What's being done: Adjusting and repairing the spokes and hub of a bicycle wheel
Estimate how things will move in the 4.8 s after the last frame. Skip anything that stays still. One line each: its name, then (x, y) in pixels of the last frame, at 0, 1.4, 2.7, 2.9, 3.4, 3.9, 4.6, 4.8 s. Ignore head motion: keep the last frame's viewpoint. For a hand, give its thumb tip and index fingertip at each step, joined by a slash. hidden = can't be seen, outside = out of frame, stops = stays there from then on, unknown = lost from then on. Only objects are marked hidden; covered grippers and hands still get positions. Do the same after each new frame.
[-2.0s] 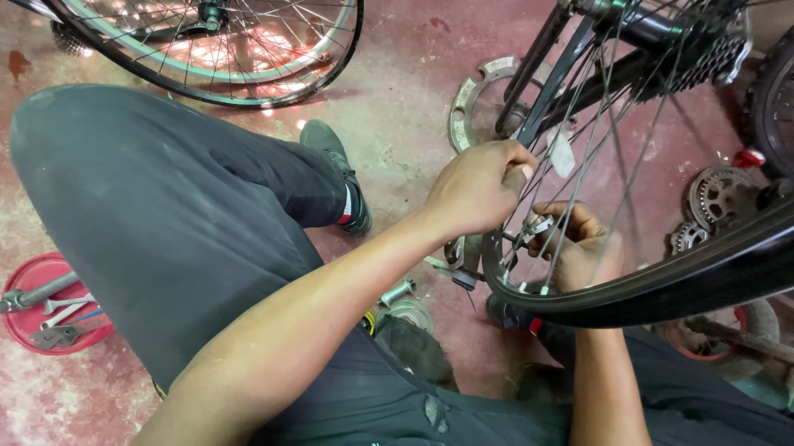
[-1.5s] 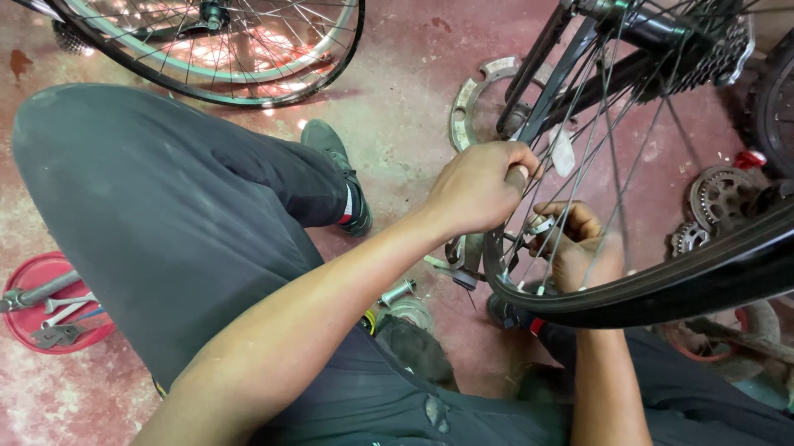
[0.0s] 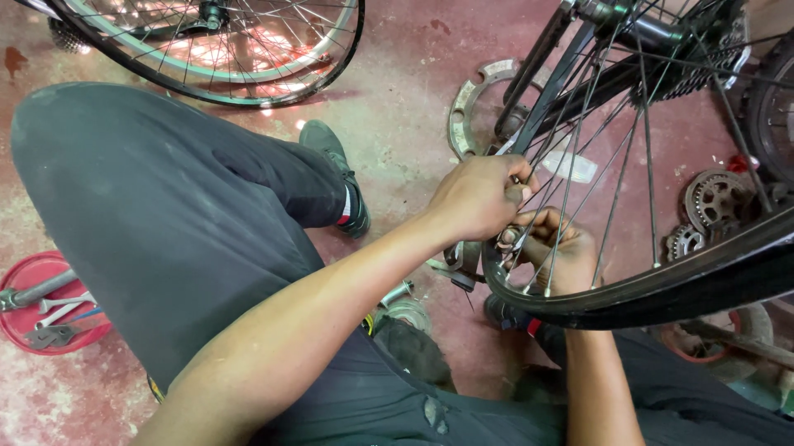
small round silver spoke wrench: (509, 239) (509, 242) (532, 231) (547, 229) stops
left hand: (522, 193)/(525, 192) (522, 198)/(529, 194) (518, 193)/(520, 198) (525, 189)/(524, 205) (571, 132)/(562, 172) (562, 144)/(548, 165) (544, 159)/(548, 187) (575, 120)/(597, 166)
right hand: (506, 233)/(517, 222) (497, 243)/(509, 224) (528, 224)/(541, 213) (540, 222)/(555, 213) (536, 220)/(553, 213) (534, 221)/(551, 213) (543, 218)/(557, 213) (540, 222)/(548, 210)

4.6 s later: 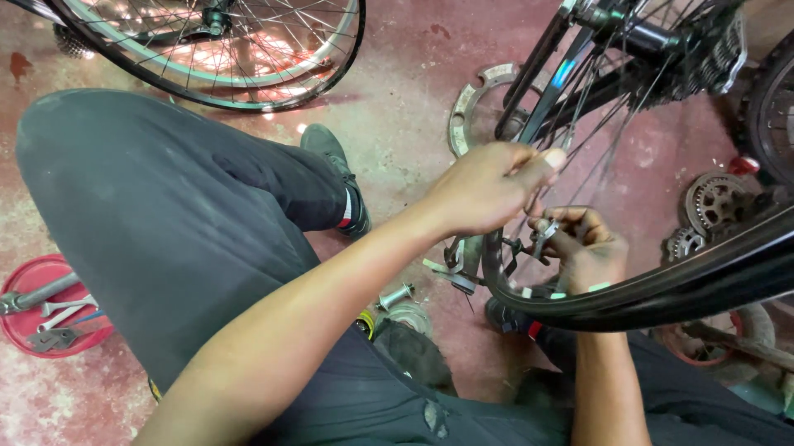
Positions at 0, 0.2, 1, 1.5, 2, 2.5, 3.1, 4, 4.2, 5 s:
black spoked bicycle wheel with cassette: (639, 159) (639, 158) (649, 163) (652, 162) (653, 164) (655, 165) (655, 165) (636, 163) stops
left hand: (544, 161)/(549, 189) (573, 122)/(596, 168) (530, 138)/(530, 151) (533, 150)/(530, 162) (531, 156)/(531, 164) (532, 157)/(532, 164) (538, 153)/(531, 156) (568, 189)/(548, 168) (559, 188)/(545, 166) (530, 164)/(529, 170)

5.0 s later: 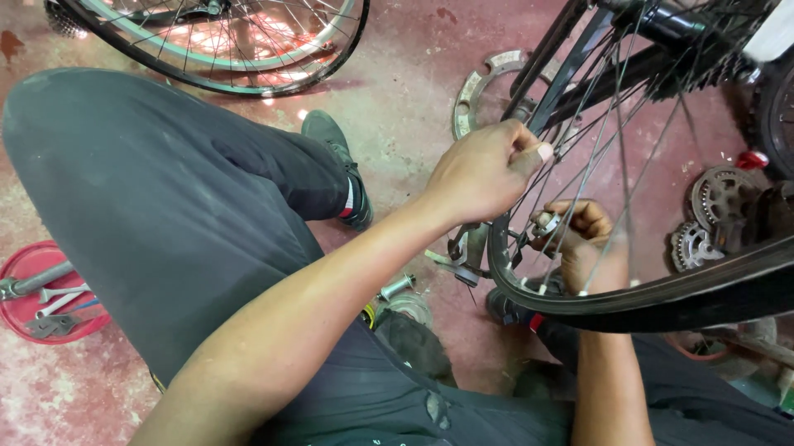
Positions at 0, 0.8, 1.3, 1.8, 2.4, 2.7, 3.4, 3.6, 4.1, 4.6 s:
small round silver spoke wrench: (547, 224) (547, 223) (546, 224) (545, 224) (546, 223) (546, 223) (545, 224) (544, 224) (529, 229) (522, 238)
left hand: (536, 155)/(534, 161) (563, 182)/(543, 149) (530, 178)/(536, 173) (560, 173)/(555, 182) (598, 147)/(588, 177) (577, 168)/(565, 181) (577, 173)/(565, 183) (551, 139)/(550, 150) (530, 192)/(531, 189) (526, 191)/(531, 195)
right hand: (538, 215)/(554, 208) (541, 216)/(555, 209) (542, 218)/(554, 208) (538, 219)/(555, 212) (536, 217)/(552, 209) (540, 216)/(554, 208) (539, 217)/(553, 208) (537, 214)/(552, 205) (525, 222)/(539, 210) (514, 234)/(525, 221)

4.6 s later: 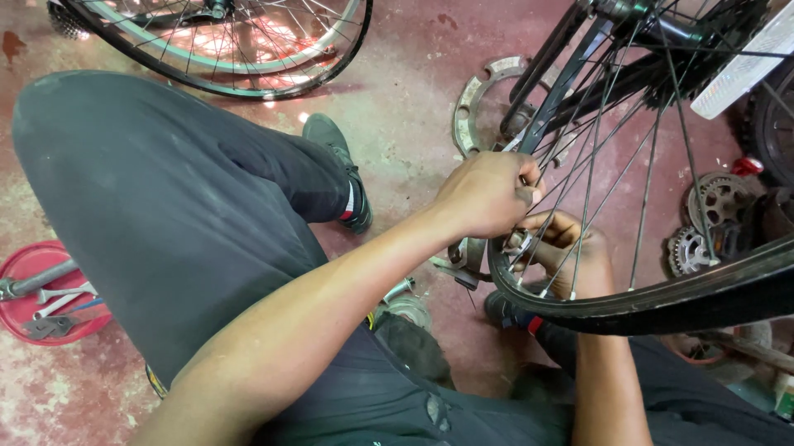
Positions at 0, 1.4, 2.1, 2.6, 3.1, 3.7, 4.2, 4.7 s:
black spoked bicycle wheel with cassette: (645, 159) (647, 164) (673, 177) (647, 181) (648, 178) (651, 175) (658, 173) (664, 189)
small round silver spoke wrench: (521, 243) (517, 236) (571, 226) (567, 229) (565, 228) (568, 228) (574, 226) (583, 255)
left hand: (526, 196)/(530, 200) (540, 172)/(543, 171) (589, 187)/(571, 169) (499, 204)/(497, 188) (486, 221)/(482, 216) (484, 227)/(478, 224) (515, 202)/(527, 195) (538, 193)/(538, 187)
right hand: (514, 239)/(524, 226) (517, 229)/(532, 218) (575, 222)/(582, 207) (564, 222)/(575, 212) (562, 224)/(576, 211) (564, 219)/(578, 208) (567, 219)/(583, 210) (580, 257)/(593, 230)

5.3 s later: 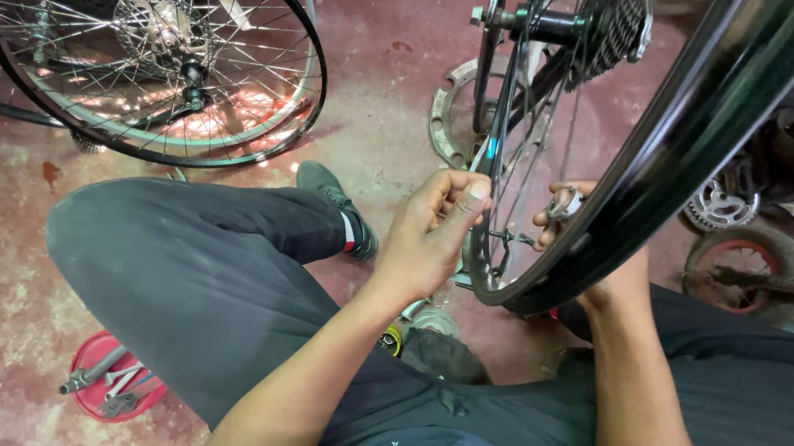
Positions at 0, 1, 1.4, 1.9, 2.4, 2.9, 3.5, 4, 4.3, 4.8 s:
black spoked bicycle wheel with cassette: (583, 149) (593, 151) (599, 140) (568, 149) (554, 154) (524, 154) (524, 153) (537, 156) (550, 159) (537, 158)
small round silver spoke wrench: (564, 206) (559, 202) (551, 200) (570, 208) (589, 217) (558, 229) (531, 239) hidden hidden hidden
left hand: (480, 197)/(489, 195) (493, 184)/(500, 193) (513, 219)/(503, 167) (479, 229)/(446, 173) (476, 184)/(471, 171) (470, 194)/(470, 182) (473, 194)/(468, 186) (476, 199)/(473, 184) (480, 196)/(478, 183) (452, 206)/(448, 191)
right hand: (569, 212)/(560, 185) (554, 198)/(556, 182) (563, 208)/(557, 185) (561, 200)/(558, 184) (600, 196)/(584, 175) (539, 262)/(534, 220) (529, 253)/(523, 247) (534, 238)/(528, 263) (565, 215)/(553, 234) (547, 249)/(549, 244)

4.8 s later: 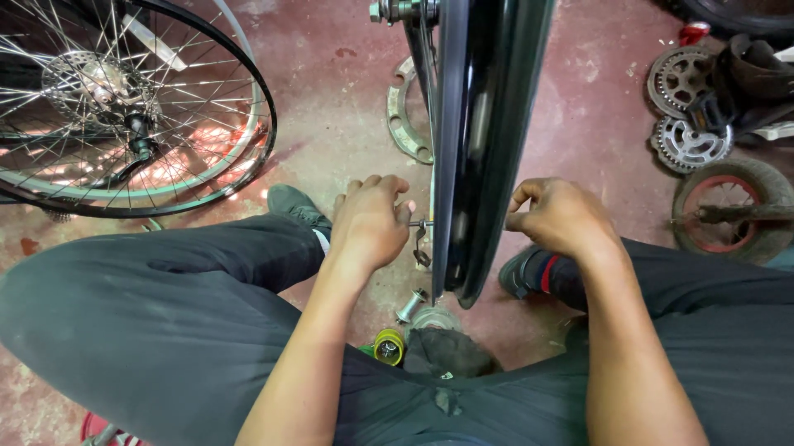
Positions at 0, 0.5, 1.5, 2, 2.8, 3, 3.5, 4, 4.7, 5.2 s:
left hand: (408, 208)/(404, 193) (411, 207)/(402, 193) (408, 195)/(401, 183) (412, 194)/(405, 184) (415, 190)/(411, 184) (414, 157)/(420, 159) (429, 171)/(421, 145) (416, 198)/(406, 167) (413, 177)/(420, 167) (410, 175)/(418, 168)
right hand: (513, 230)/(516, 223) (511, 199)/(510, 198) (514, 193)/(505, 184) (517, 208)/(503, 204) (522, 204)/(507, 203) (506, 193)/(502, 191) (504, 210)/(507, 209) (501, 206)/(500, 205) (490, 182)/(481, 188) (496, 195)/(476, 184)

